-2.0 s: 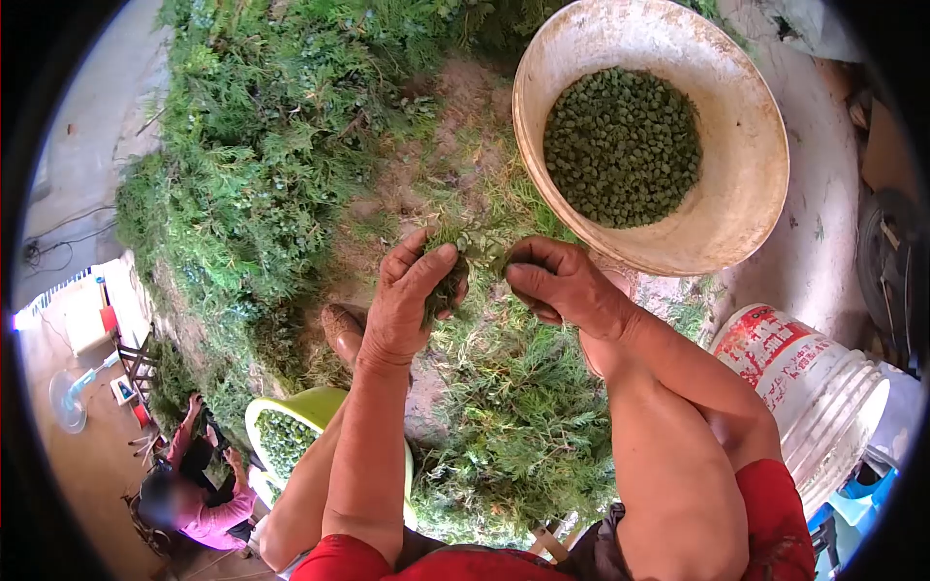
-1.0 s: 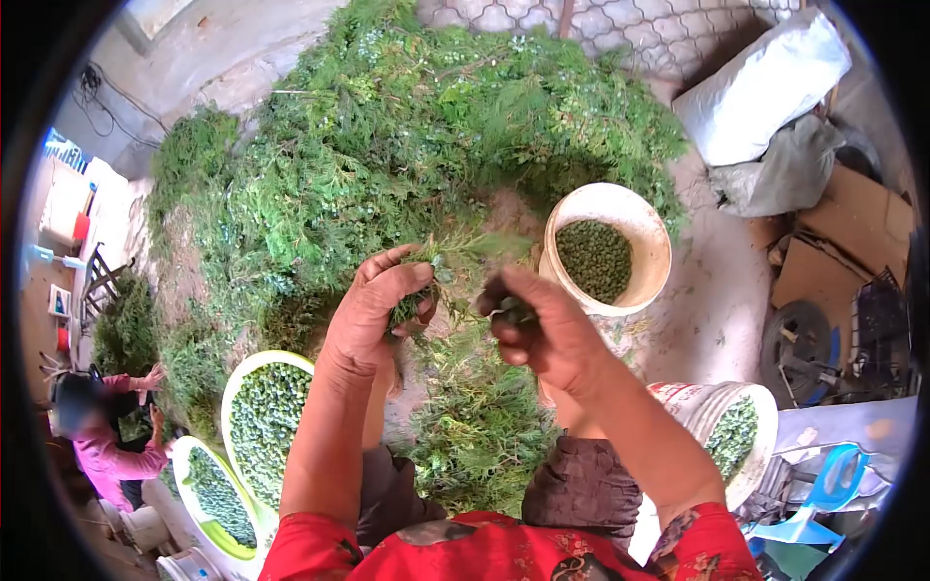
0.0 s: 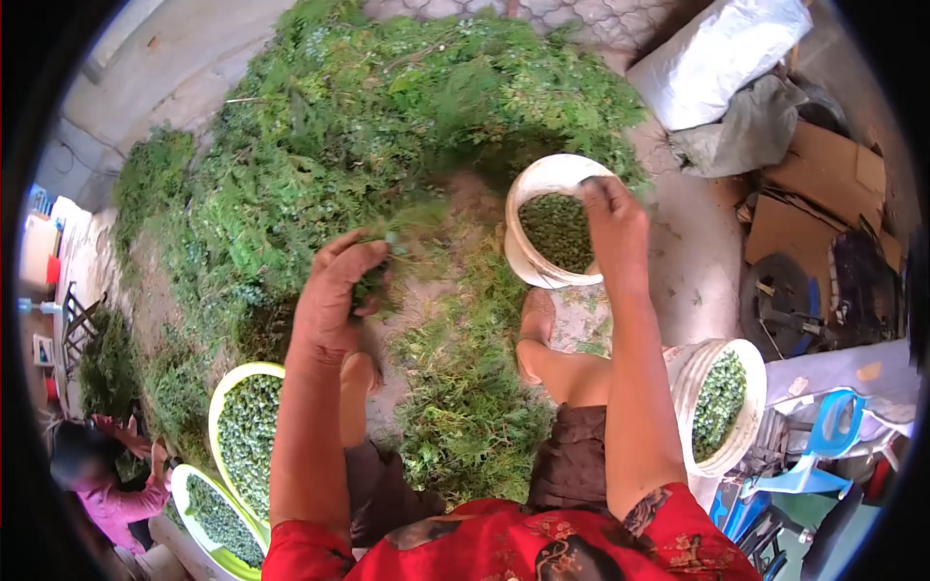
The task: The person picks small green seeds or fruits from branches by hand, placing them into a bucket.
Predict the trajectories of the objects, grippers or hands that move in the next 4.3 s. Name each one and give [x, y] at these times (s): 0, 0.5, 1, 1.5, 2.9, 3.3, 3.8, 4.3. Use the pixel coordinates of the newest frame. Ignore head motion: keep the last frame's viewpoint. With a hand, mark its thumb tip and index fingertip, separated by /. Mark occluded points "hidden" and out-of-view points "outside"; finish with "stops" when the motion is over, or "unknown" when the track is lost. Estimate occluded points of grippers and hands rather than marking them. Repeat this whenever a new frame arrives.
small green cypress sprig: [385, 261] [408, 256] [416, 261] [372, 246] [364, 248] [379, 251] [386, 255] [366, 230]
handful of green seeds: hidden hidden hidden [476, 220] [431, 282] hidden hidden hidden
left hand: [373, 241]/[367, 232] [414, 262]/[418, 258] [400, 239]/[398, 247] [351, 214]/[373, 216] [331, 210]/[365, 204] [357, 210]/[399, 200] [376, 221]/[379, 233] [348, 216]/[372, 205]
right hand: [583, 190]/[580, 186] [416, 261]/[423, 268] [451, 235]/[446, 240] [489, 204]/[480, 210] [413, 248]/[421, 266] [409, 238]/[409, 239] [401, 261]/[402, 269] [419, 233]/[404, 262]

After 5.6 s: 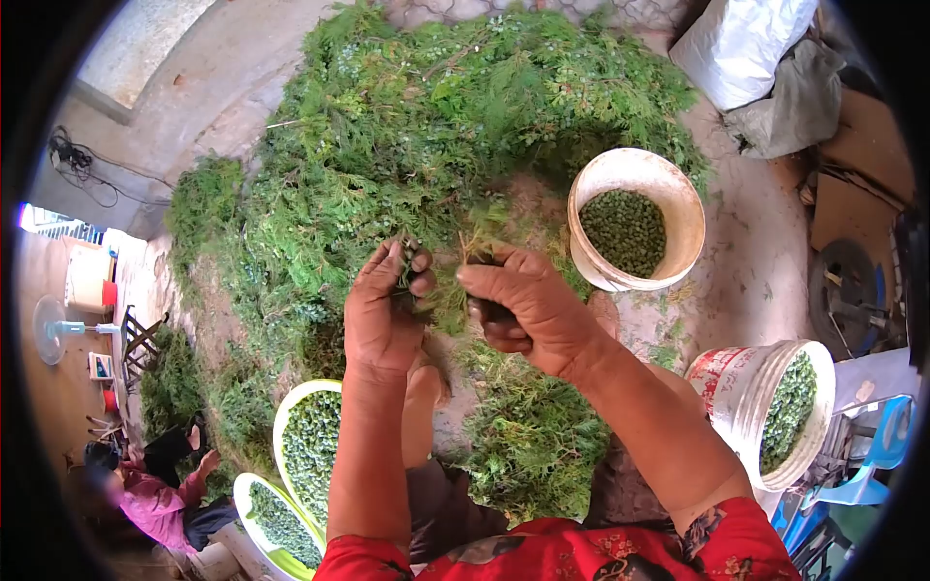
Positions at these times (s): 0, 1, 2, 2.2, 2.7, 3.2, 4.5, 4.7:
small green cypress sprig: [411, 272] [440, 274] [435, 279] [437, 287] [461, 306] hidden hidden hidden
handful of green seeds: hidden hidden hidden [526, 267] [556, 255] hidden hidden hidden
left hand: [394, 247]/[410, 240] [428, 251]/[423, 244] [433, 256]/[441, 259] [442, 260]/[448, 259] [443, 252]/[475, 257] [524, 379]/[523, 380] [466, 260]/[460, 255] [478, 273]/[476, 274]
right hand: [471, 271]/[467, 274] [465, 268]/[474, 277] [504, 243]/[505, 252] [522, 228]/[522, 233] [574, 216]/[549, 220] [684, 221]/[677, 206] [557, 328]/[554, 330] [556, 325]/[554, 329]

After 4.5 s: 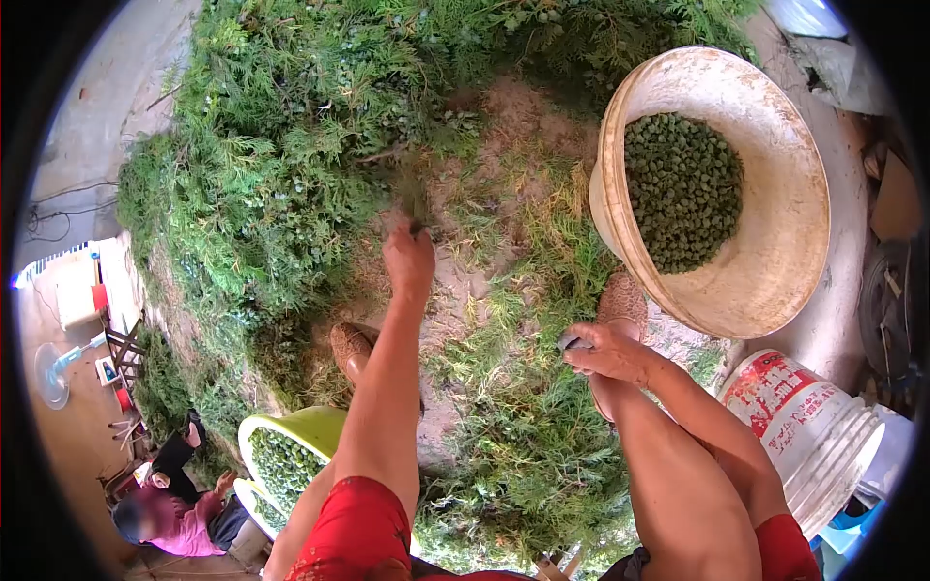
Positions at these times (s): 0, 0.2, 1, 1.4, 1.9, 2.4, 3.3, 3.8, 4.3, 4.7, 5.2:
large cypress branch with woody stem: [331, 157] [331, 157] [344, 155] [342, 177] [278, 247] [172, 436] [226, 364] [229, 357] [220, 353] [220, 356] [230, 360]
left hand: [420, 229]/[412, 220] [440, 252]/[438, 250] [395, 154]/[383, 145] [429, 220]/[425, 212] [216, 219]/[227, 216] [126, 444]/[133, 417] [161, 387]/[173, 372] [160, 389]/[173, 377] [216, 367]/[225, 353] [155, 394]/[164, 380] [155, 400]/[160, 385]
right hand: [565, 359]/[561, 346] [565, 355]/[561, 344] [574, 349]/[567, 340] [572, 344]/[566, 340] [576, 351]/[570, 337] [500, 313]/[504, 314] [458, 200]/[465, 184] [453, 202]/[464, 200] [468, 220]/[474, 207] [446, 179]/[447, 183] [449, 175]/[448, 169]

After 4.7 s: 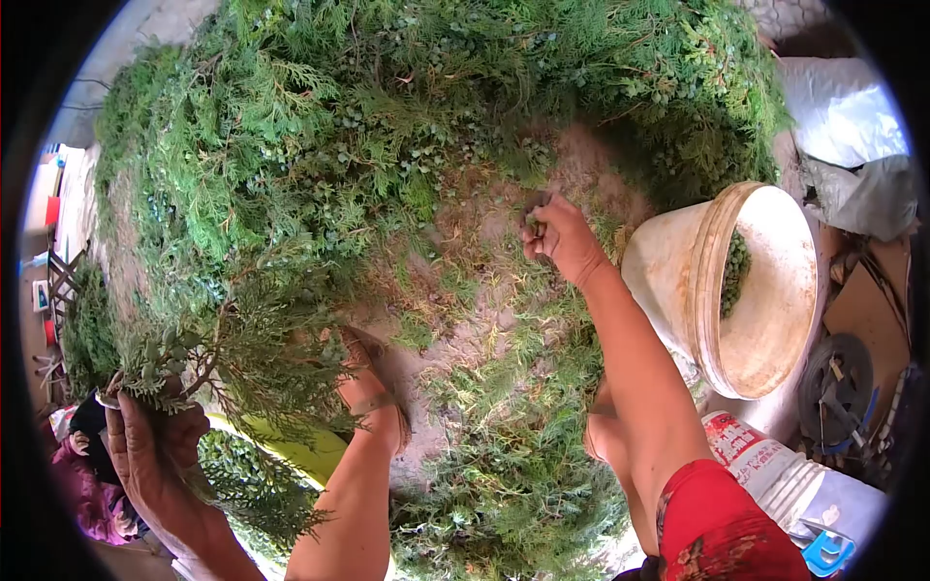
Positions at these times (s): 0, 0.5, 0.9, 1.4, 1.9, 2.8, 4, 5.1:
large cypress branch with woody stem: [235, 356] [237, 359] [236, 364] [230, 366] [225, 368] [223, 373] [232, 362] [223, 372]
handful of green seeds: hidden hidden [507, 214] [489, 208] [453, 216] [485, 239] hidden [500, 292]
left hand: [125, 402]/[135, 374] [120, 406]/[124, 377] [122, 410]/[126, 381] [277, 353]/[271, 332] [130, 418]/[133, 390] [115, 425]/[115, 392] [118, 412]/[126, 376] [99, 406]/[117, 380]
right hand: [532, 210]/[528, 213] [507, 201]/[506, 195] [500, 184]/[497, 193] [475, 187]/[472, 202] [449, 196]/[447, 201] [493, 211]/[487, 221] [475, 188]/[482, 186] [507, 248]/[498, 258]

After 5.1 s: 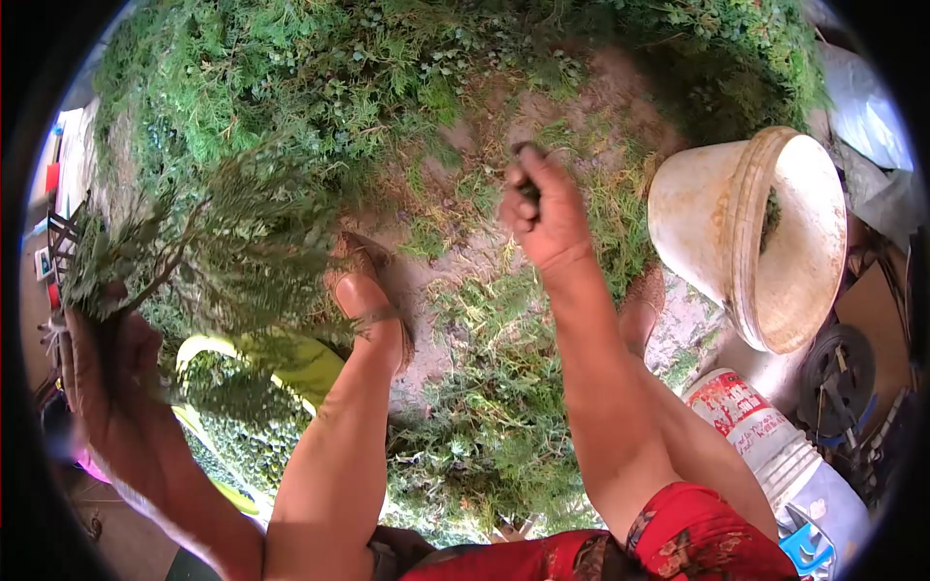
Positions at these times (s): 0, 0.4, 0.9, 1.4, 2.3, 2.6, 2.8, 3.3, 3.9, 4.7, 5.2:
large cypress branch with woody stem: [203, 269] [143, 366] hidden hidden hidden hidden hidden hidden hidden hidden hidden
handful of green seeds: [526, 189] [802, 195] hidden hidden hidden hidden hidden hidden hidden hidden hidden
right hand: [538, 140]/[526, 153] [815, 179]/[828, 175] unknown

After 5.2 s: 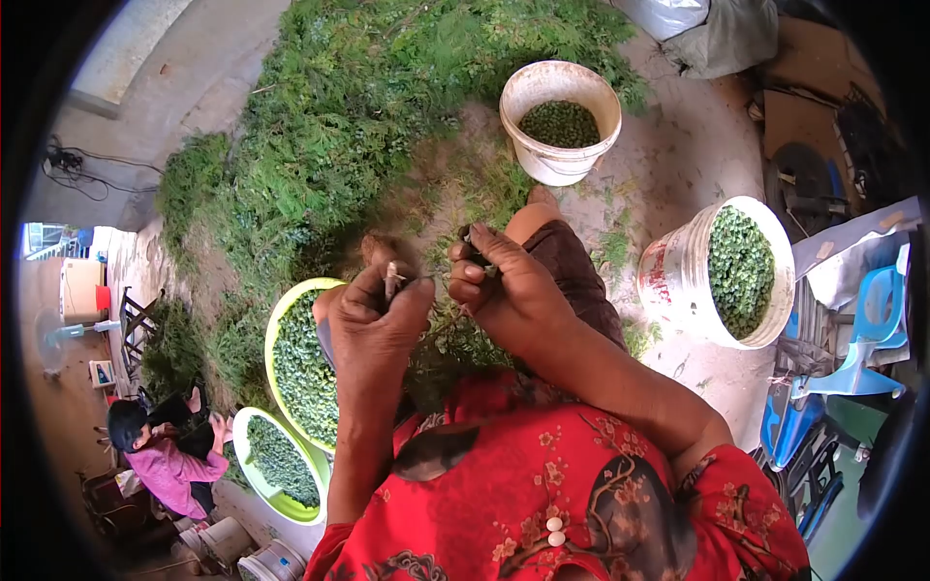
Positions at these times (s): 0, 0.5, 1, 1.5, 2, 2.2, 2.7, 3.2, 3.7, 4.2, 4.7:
large cypress branch with woody stem: [433, 341] [431, 353] [449, 354] [449, 354] [437, 348] [430, 346] [445, 357] [442, 361] [367, 285] [358, 244] [355, 256]
handful of green seeds: [477, 254] [465, 256] [470, 264] [467, 265] [464, 266] [457, 270] [460, 277] [462, 284] hidden hidden hidden
left hand: [424, 278]/[419, 283] [413, 279]/[412, 252] [449, 278]/[447, 261] [436, 265]/[428, 261] [422, 258]/[426, 266] [425, 257]/[428, 265] [450, 284]/[442, 271] [440, 281]/[443, 277] [297, 226]/[300, 234] [295, 199]/[297, 203] [285, 219]/[291, 220]
right hand: [486, 233]/[474, 237] [486, 225]/[450, 224] [461, 268]/[444, 233] [466, 245]/[451, 235] [472, 231]/[451, 247] [466, 232]/[438, 253] [463, 245]/[445, 242] [482, 246]/[455, 248] [561, 69]/[556, 79] [476, 219]/[478, 218] [484, 258]/[480, 255]

